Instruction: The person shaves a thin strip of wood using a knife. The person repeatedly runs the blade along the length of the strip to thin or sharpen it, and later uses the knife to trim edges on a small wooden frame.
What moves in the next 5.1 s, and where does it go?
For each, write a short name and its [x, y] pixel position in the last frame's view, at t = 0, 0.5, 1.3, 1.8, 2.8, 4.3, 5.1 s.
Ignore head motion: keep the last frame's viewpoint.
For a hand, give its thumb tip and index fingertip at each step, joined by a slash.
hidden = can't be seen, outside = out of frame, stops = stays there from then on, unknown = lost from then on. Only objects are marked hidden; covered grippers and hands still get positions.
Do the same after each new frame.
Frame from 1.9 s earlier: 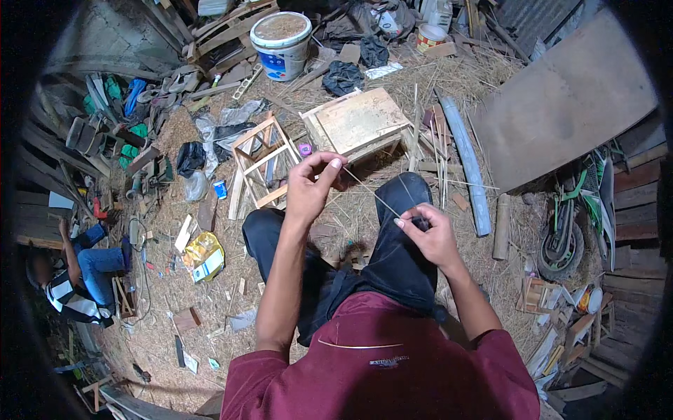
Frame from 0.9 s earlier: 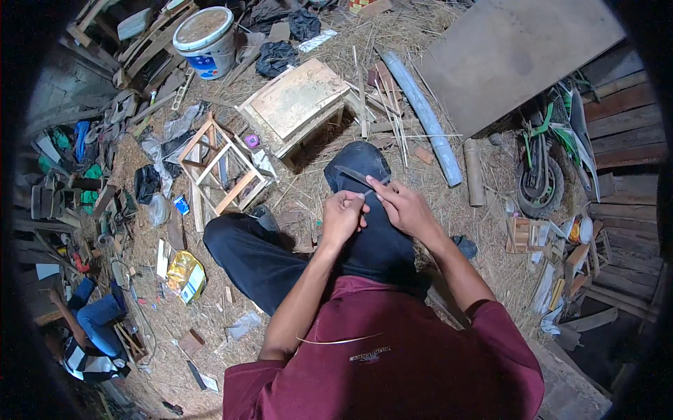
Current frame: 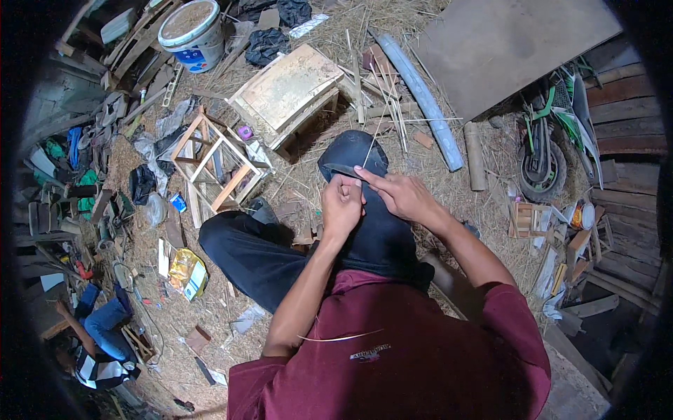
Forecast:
thin wooden strip: [373, 141] [363, 174] [373, 147] [366, 162] [372, 151] [362, 160] [358, 184]
knife: [353, 173] [363, 160] [350, 187] [354, 174] [360, 167] [354, 170] [368, 155]
left hand: [358, 181]/[356, 186] [335, 222]/[335, 226] [350, 194]/[348, 196] [342, 211]/[339, 215] [356, 196]/[355, 200] [340, 211]/[342, 217] [331, 236]/[334, 240]
right hand: [378, 191]/[358, 169] [379, 183]/[367, 158] [374, 200]/[353, 182] [376, 195]/[361, 172] [380, 186]/[365, 162] [378, 188]/[363, 164] [385, 177]/[376, 150]

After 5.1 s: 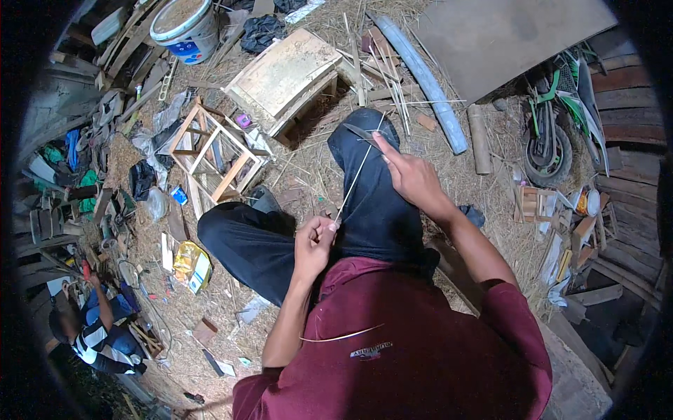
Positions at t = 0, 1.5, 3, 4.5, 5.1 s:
thin wooden strip: [360, 169] [372, 140] [368, 131] [373, 133] [356, 177]
knife: [369, 139] [396, 101] [353, 156] [363, 153] [374, 136]
left hand: [333, 223]/[336, 228] [356, 188]/[362, 192] [351, 179]/[351, 188] [354, 163]/[354, 174] [325, 220]/[326, 237]
right hand: [387, 161]/[377, 133] [377, 114]/[377, 126] [381, 178]/[361, 152] [385, 170]/[366, 147] [392, 161]/[381, 134]

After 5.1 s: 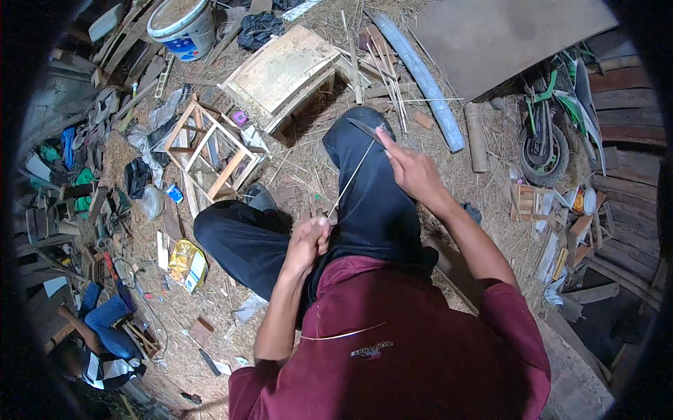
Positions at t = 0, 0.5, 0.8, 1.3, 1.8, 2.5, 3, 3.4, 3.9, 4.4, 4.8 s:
thin wooden strip: [354, 173] [364, 128] [370, 137] [343, 187] [363, 132] [343, 186] [367, 132] [361, 156] [347, 147] [357, 158] [319, 188]
knife: [372, 132] [348, 159] [356, 156] [371, 136] [351, 160] [372, 133] [355, 157] [366, 142] [365, 150] [360, 144] [377, 137]
left hand: [323, 217]/[324, 234] [346, 168]/[347, 178] [350, 175]/[348, 182] [306, 241]/[302, 252] [345, 163]/[345, 172] [309, 242]/[304, 249] [349, 166]/[345, 175] [334, 203]/[330, 211] [321, 193]/[321, 211] [331, 196]/[334, 215] [290, 242]/[295, 261]
right hand: [390, 158]/[379, 130] [375, 176]/[354, 153] [380, 172]/[360, 148] [390, 160]/[379, 133] [377, 177]/[357, 157] [390, 160]/[380, 131] [376, 173]/[359, 151] [386, 166]/[373, 140] [386, 166]/[375, 136] [380, 167]/[366, 140] [391, 160]/[383, 129]

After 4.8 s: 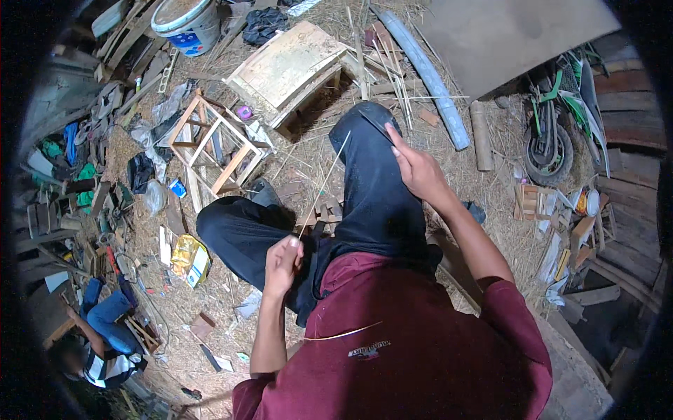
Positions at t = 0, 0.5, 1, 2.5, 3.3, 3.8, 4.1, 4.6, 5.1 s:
thin wooden strip: [324, 184] [375, 134] [318, 183] [374, 123] [348, 172] [374, 135] [367, 145] [359, 143] [374, 139]
knife: [383, 132] [368, 140] [378, 132] [361, 147] [391, 125] [366, 144] [367, 140] [376, 143] [370, 138]
left hand: [294, 238]/[299, 257] [352, 175]/[354, 190] [296, 238]/[302, 253] [357, 161]/[355, 170] [313, 223]/[311, 227] [352, 173]/[352, 178] [337, 194]/[340, 201] [326, 191]/[336, 205] [343, 183]/[353, 198]
right hand: [397, 156]/[389, 125] [387, 162]/[375, 134] [391, 153]/[384, 124] [383, 169]/[366, 146] [401, 150]/[396, 121] [385, 166]/[373, 139] [386, 164]/[375, 135] [391, 163]/[384, 132] [392, 164]/[378, 136]

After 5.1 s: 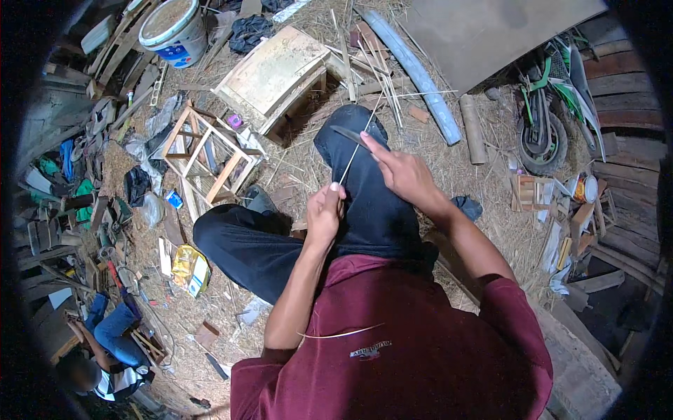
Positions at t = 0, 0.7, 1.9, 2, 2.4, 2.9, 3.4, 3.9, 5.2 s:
thin wooden strip: [361, 139] [361, 134] [303, 126] [303, 124] [282, 126] [255, 171] [220, 184] [219, 185] [350, 171]
knife: [357, 139] [350, 148] [333, 106] [327, 100] [301, 97] [322, 143] [323, 119] [343, 105] [359, 145]
left hand: [333, 185]/[343, 199] [338, 173]/[343, 187] [294, 207]/[299, 219] [299, 206]/[305, 221] [304, 200]/[318, 195] [264, 177]/[269, 162] [197, 198]/[204, 185] [172, 212]/[172, 198] [339, 196]/[347, 206]
right hand: [381, 163]/[365, 135] [375, 167]/[359, 140] [315, 136]/[315, 136] [307, 135]/[306, 136] [285, 133]/[286, 137] [308, 180]/[310, 178] [304, 161]/[306, 161] [313, 153]/[313, 149] [383, 166]/[365, 141]

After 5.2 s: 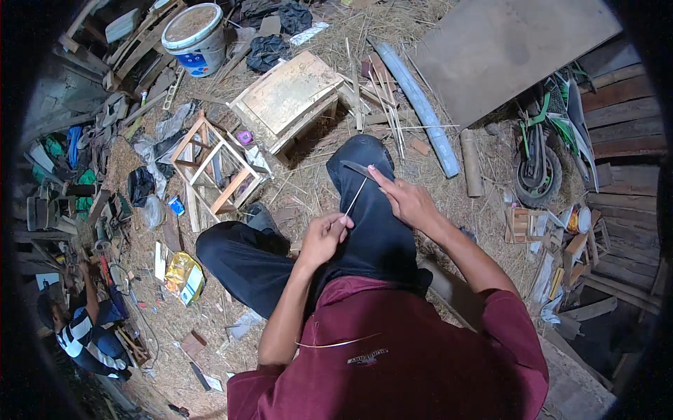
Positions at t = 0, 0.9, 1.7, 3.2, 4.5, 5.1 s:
thin wooden strip: [355, 196] [355, 200] [366, 171] [353, 176] [358, 175] [363, 166]
knife: [366, 172] [369, 171] [357, 182] [374, 167] [361, 174] [357, 183]
left hand: [344, 219]/[350, 228] [340, 229]/[345, 240] [352, 196]/[357, 209] [335, 210]/[336, 212] [341, 208]/[342, 210] [346, 201]/[350, 205]
right hand: [386, 194]/[371, 169] [386, 189]/[377, 163] [380, 202]/[361, 178] [384, 187]/[376, 161] [380, 195]/[368, 169] [379, 201]/[364, 176]

